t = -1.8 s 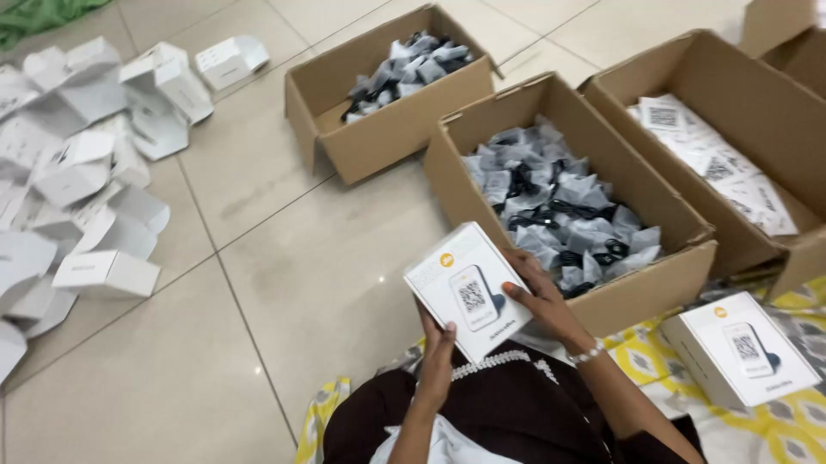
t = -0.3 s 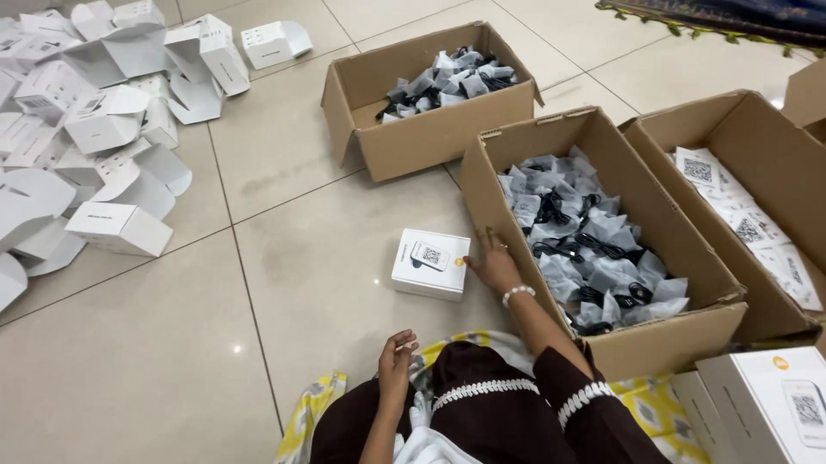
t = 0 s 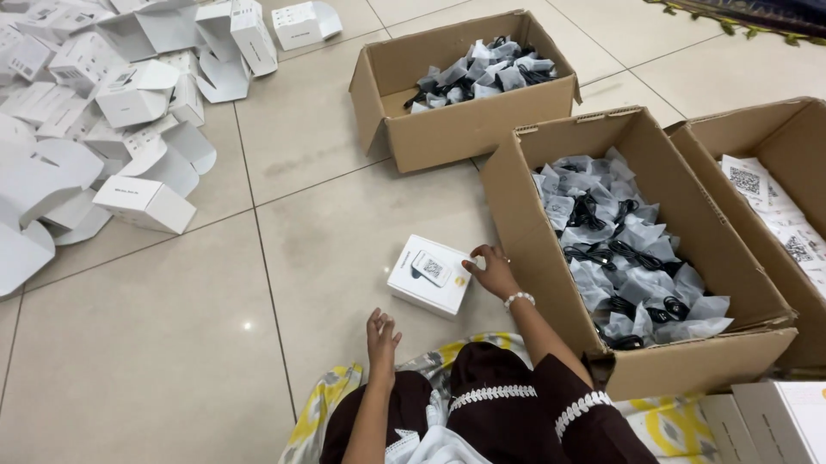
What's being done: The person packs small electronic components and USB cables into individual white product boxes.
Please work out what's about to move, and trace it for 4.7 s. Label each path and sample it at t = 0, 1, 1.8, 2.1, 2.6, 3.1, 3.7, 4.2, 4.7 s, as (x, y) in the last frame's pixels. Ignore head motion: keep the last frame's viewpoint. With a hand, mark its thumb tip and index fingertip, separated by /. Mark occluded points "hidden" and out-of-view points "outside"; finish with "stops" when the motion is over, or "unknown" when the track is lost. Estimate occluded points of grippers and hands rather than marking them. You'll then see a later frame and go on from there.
white product box with QR picture: (430, 275) (404, 307) (397, 319) (402, 313) (438, 324) (432, 324) (433, 316) stops
white cardboard insert: hidden hidden hidden hidden (436, 321) (436, 321) (440, 334) (346, 353) (350, 360)
left hand: (392, 319)/(382, 309) (387, 337)/(367, 335) (376, 343)/(370, 334) (376, 332)/(378, 323) (407, 330)/(407, 322) (406, 335)/(399, 326) (431, 369)/(420, 304) (345, 378)/(305, 339) (431, 350)/(416, 315)
right hand: (464, 264)/(477, 250) (441, 304)/(459, 293) (429, 345)/(445, 330) (442, 343)/(476, 331) (454, 252)/(478, 231) (412, 277)/(412, 263) (457, 357)/(439, 301) (453, 344)/(442, 319) (443, 351)/(438, 320)

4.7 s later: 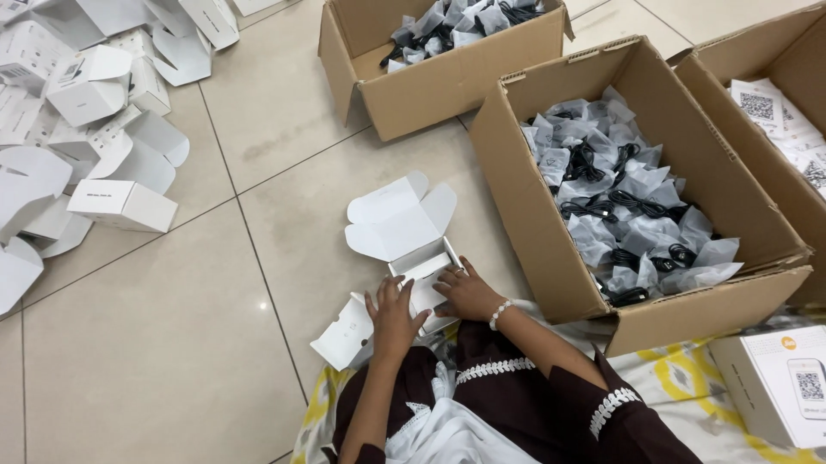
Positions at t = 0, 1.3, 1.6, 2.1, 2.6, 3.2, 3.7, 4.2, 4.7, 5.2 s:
coiled black USB cable: hidden (547, 215) (432, 273) (432, 277) stops
small component in translucent bag: hidden hidden hidden hidden hidden (631, 192) (457, 309) (439, 328) (433, 327) (474, 301)
left hand: (429, 315)/(410, 282) (503, 272)/(476, 227) (425, 288)/(421, 272) (418, 284)/(420, 279) (530, 258)/(531, 249) (568, 245)/(558, 212) (453, 311)/(467, 296) (434, 343)/(437, 319) (443, 340)/(434, 317) (433, 308)/(408, 290)
right hand: (442, 314)/(434, 284) (545, 214)/(560, 198) (437, 278)/(439, 265) (442, 275)/(438, 272) (599, 212)/(597, 206) (619, 201)/(618, 191) (492, 288)/(462, 280) (448, 307)/(443, 316) (443, 321)/(442, 313) (474, 317)/(476, 285)

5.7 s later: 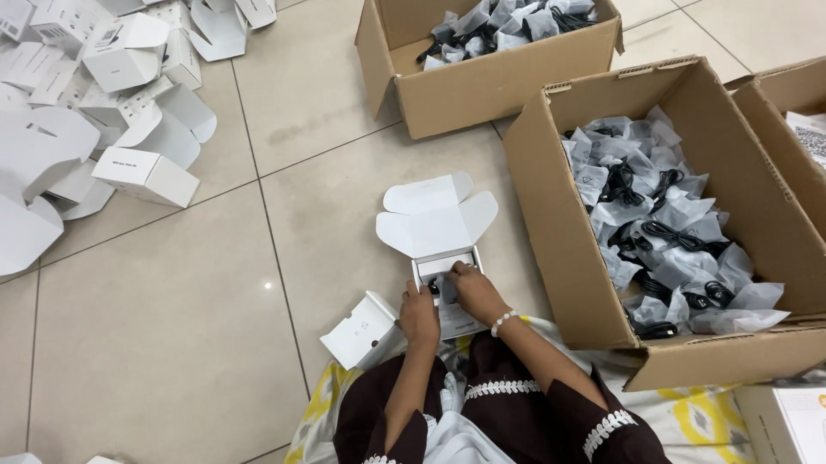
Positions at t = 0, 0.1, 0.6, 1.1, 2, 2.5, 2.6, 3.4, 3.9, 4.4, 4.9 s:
white product box with QR picture: (447, 289) (447, 287) (449, 286) (448, 284) (453, 275) (453, 275) (453, 275) (453, 275) (452, 266) (446, 268) (446, 280)
white cardboard insert: (360, 331) (360, 331) (360, 331) (360, 331) (368, 326) (456, 274) (457, 274) (448, 252) (446, 265) (446, 265) hidden
left hand: (430, 307)/(425, 295) (431, 306)/(425, 294) (429, 301)/(427, 301) (434, 294)/(423, 278) (363, 362)/(329, 315) (432, 300)/(419, 240) (432, 301)/(419, 241) (438, 284)/(414, 239) (396, 227)/(382, 238) (408, 244)/(405, 243) (422, 288)/(422, 284)
right hand: (462, 295)/(445, 275) (462, 291)/(445, 273) (462, 289)/(451, 274) (456, 282)/(442, 256) (409, 321)/(368, 283) (497, 293)/(481, 239) (497, 291)/(482, 237) (459, 276)/(488, 210) (481, 196)/(493, 202) (473, 230)/(478, 232) (477, 284)/(476, 278)

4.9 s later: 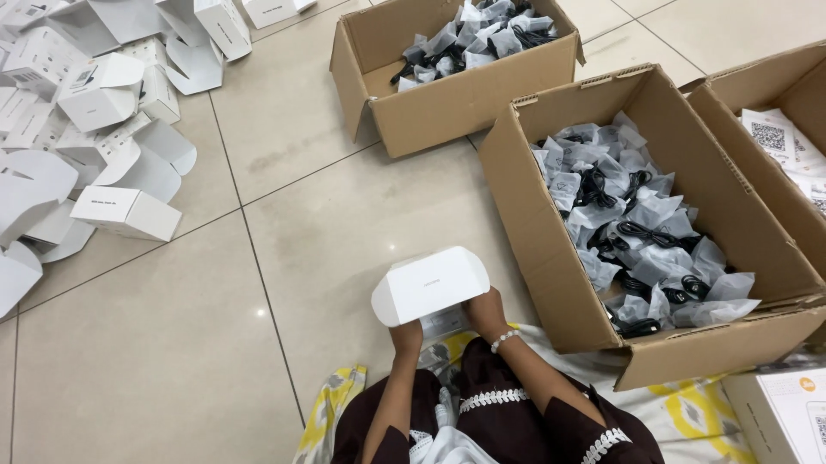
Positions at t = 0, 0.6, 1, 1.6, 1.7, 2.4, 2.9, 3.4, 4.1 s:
white product box with QR picture: (432, 296) (429, 294) (433, 293) (424, 276) (422, 273) (399, 287) (399, 275) (431, 291) outside
left hand: (411, 305)/(411, 301) (406, 303)/(403, 292) (419, 331)/(368, 292) (426, 340)/(412, 298) (420, 332)/(406, 294) (368, 291)/(367, 271) (387, 287)/(344, 269) (418, 318)/(381, 295) outside/(786, 400)
right hand: (465, 297)/(463, 291) (466, 295)/(465, 288) (473, 331)/(509, 259) (466, 330)/(439, 286) (460, 327)/(437, 283) (436, 276)/(417, 252) (419, 278)/(427, 235) (465, 300)/(465, 257) outside

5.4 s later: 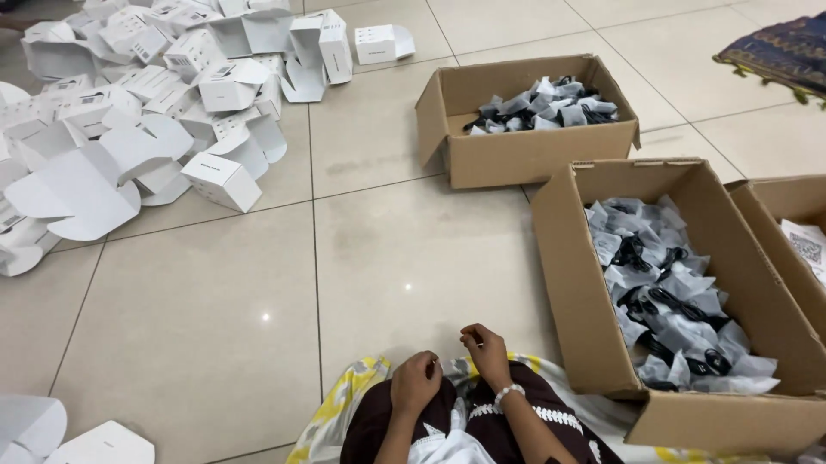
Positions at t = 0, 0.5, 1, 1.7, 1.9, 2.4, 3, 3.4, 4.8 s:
right hand: (465, 335)/(463, 331) (461, 342)/(460, 338) (459, 345)/(459, 341) (462, 342)/(460, 339) (462, 343)/(460, 339) (454, 353)/(459, 354) stops

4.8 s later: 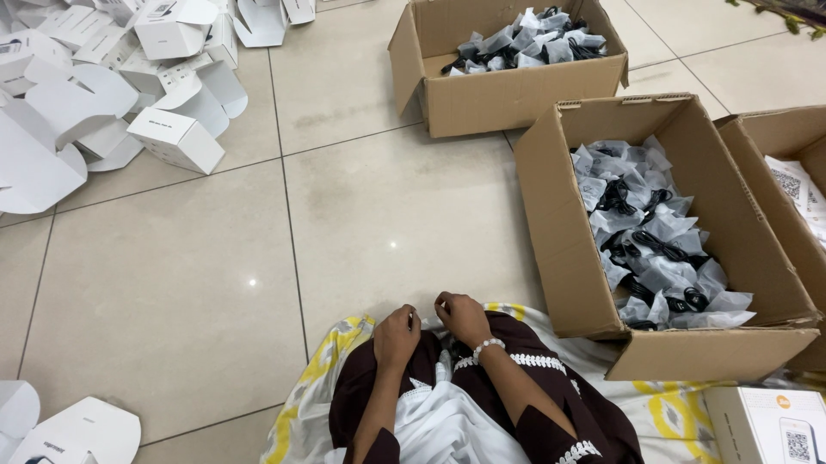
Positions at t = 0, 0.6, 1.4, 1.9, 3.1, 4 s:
white product box with QR picture: hidden hidden hidden hidden (421, 172) (487, 149)
left hand: (416, 314)/(411, 314) (415, 313)/(412, 313) (414, 314)/(411, 313) (416, 313)/(412, 312) (416, 313)/(413, 311) (466, 169)/(448, 172)
right hand: (437, 308)/(439, 306) (438, 307)/(439, 305) (437, 307)/(438, 305) (438, 308)/(439, 305) (446, 291)/(446, 288) (510, 163)/(522, 165)

